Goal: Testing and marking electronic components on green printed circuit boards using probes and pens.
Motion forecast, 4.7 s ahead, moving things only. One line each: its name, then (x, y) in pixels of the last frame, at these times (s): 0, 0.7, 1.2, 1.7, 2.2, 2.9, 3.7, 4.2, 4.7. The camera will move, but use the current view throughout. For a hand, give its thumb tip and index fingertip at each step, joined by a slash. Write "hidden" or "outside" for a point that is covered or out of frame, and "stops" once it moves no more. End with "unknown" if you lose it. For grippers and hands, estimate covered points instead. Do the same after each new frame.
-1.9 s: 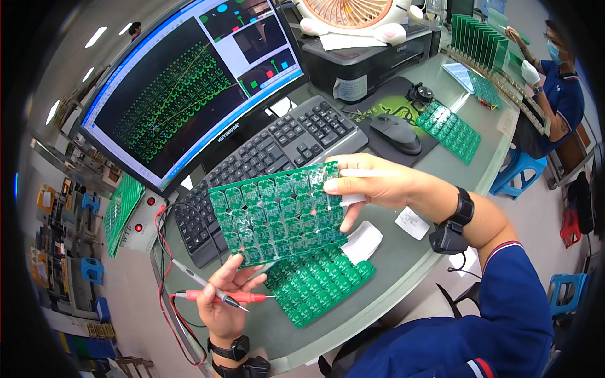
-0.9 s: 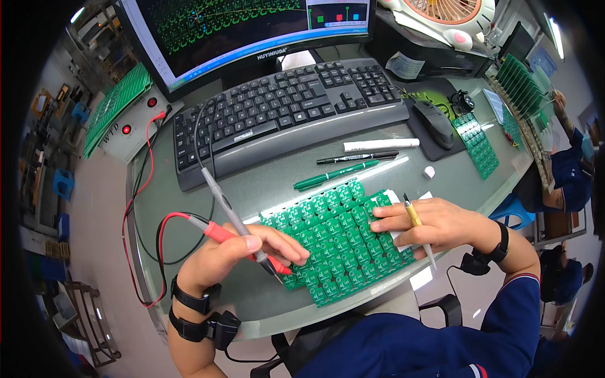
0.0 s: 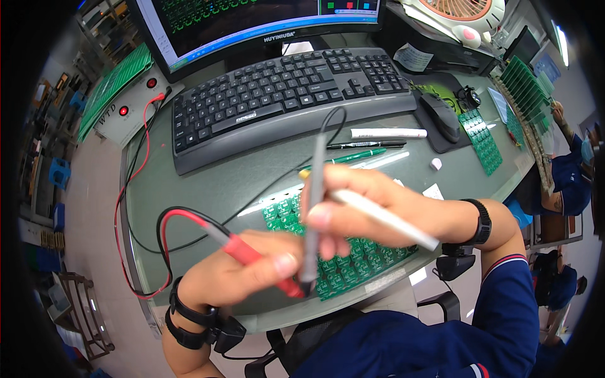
red test probe: (257, 262) (247, 234) (259, 247) (259, 249) (258, 249) hidden hidden hidden hidden
gray test probe: (313, 213) (368, 215) (364, 218) (364, 219) (365, 218) hidden hidden hidden hidden
white craft knife with yellow collar: (371, 208) (384, 209) (381, 215) (380, 216) (380, 215) hidden hidden hidden hidden
left hand: (295, 258)/(303, 287) (288, 245)/(274, 220) (295, 261)/(285, 237) (297, 266)/(282, 237) (295, 263)/(283, 240) (272, 244)/(280, 210) (267, 218)/(268, 217) (267, 219)/(271, 212) unknown
right hand: (312, 219)/(308, 220) (351, 235)/(359, 225) (349, 242)/(351, 224) (347, 243)/(353, 222) (348, 242)/(352, 225) (306, 208)/(313, 202) (297, 111)/(303, 108) unknown

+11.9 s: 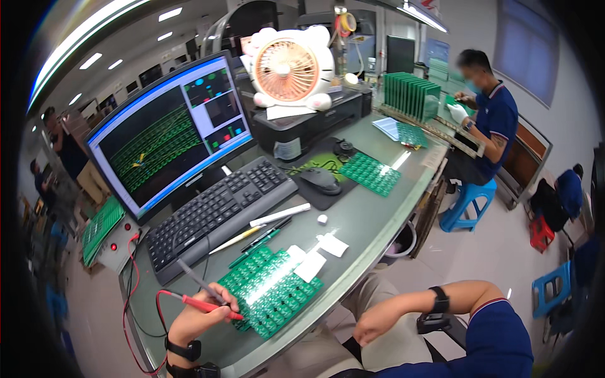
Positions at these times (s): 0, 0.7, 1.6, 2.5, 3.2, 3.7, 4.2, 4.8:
red test probe: (210, 307) (216, 305) (214, 305) (212, 309) (213, 313) (217, 317) stops
gray test probe: (203, 283) (212, 281) (210, 280) (207, 283) (279, 289) (286, 293) stops
white craft knife with yellow collar: (236, 239) (231, 241) (261, 233) (232, 286) (271, 288) (277, 291) stops
left hand: (229, 308)/(227, 298) (236, 310)/(235, 300) (237, 310)/(234, 299) (233, 315)/(237, 307) (238, 315)/(230, 301) (241, 320)/(234, 307) stops
right hand: (364, 344)/(363, 340) (256, 239)/(249, 233) (240, 255)/(237, 257) (211, 298)/(215, 287) (264, 307)/(271, 298) (272, 312)/(276, 301) stops

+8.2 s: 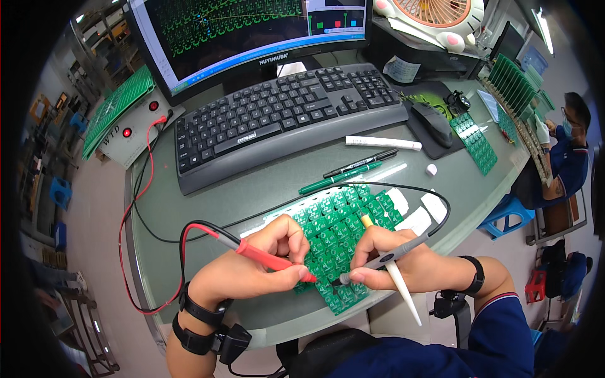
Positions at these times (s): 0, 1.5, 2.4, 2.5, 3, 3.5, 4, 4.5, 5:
red test probe: (270, 261) (271, 259) (266, 260) (267, 261) (270, 264) (270, 266) (263, 257) (272, 272) (241, 246)
gray test probe: (383, 259) (389, 292) (383, 260) (383, 260) (383, 262) (395, 277) (395, 262) (302, 237) (247, 221)
white craft knife with yellow collar: (391, 267) (393, 291) (392, 267) (391, 268) (390, 269) (400, 277) (409, 261) (369, 249) (387, 247)
left hand: (308, 275)/(292, 250) (307, 274)/(291, 252) (304, 273)/(291, 249) (306, 274)/(293, 250) (307, 277)/(293, 252) (307, 279)/(293, 253) (298, 270)/(285, 246) (314, 292)/(327, 237) (272, 243)/(291, 269)
right hand: (353, 281)/(362, 265) (361, 308)/(374, 297) (352, 278)/(364, 262) (352, 279)/(363, 262) (350, 282)/(362, 263) (359, 294)/(371, 278) (370, 276)/(382, 268) (329, 254)/(322, 229) (359, 257)/(352, 243)

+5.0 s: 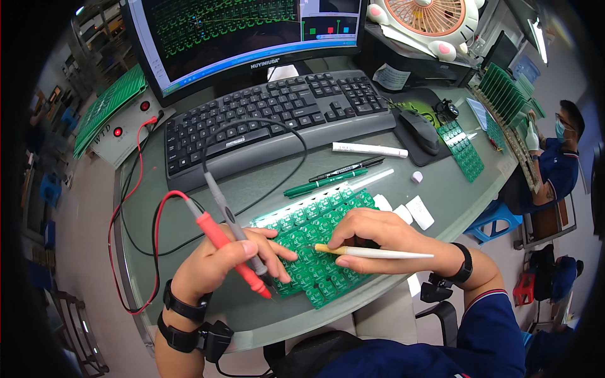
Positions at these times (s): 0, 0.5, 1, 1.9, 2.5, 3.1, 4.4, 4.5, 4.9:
red test probe: (229, 249) (236, 251) (236, 251) (235, 252) (235, 252) (237, 251) (255, 269) (247, 255) (226, 233)
gray test probe: (234, 225) (245, 231) (244, 230) (239, 230) (243, 233) (244, 230) (279, 248) (292, 226) (348, 226)
white craft knife with yellow collar: (372, 252) (363, 260) (377, 285) (420, 277) (407, 296) (382, 311) (337, 254) (335, 230) (361, 226)
left hand: (259, 247)/(277, 272) (264, 249)/(278, 277) (264, 248)/(279, 275) (262, 249)/(277, 272) (263, 246)/(277, 272) (265, 245)/(280, 273) (293, 279)/(292, 287) (291, 270)/(290, 273) (268, 234)/(250, 218)
right hand: (343, 262)/(337, 248) (339, 264)/(332, 247) (354, 286)/(347, 277) (408, 272)/(410, 261) (390, 290)/(391, 281) (367, 304)/(363, 300) (279, 260)/(276, 246) (281, 248)/(285, 239) (324, 249)/(332, 240)

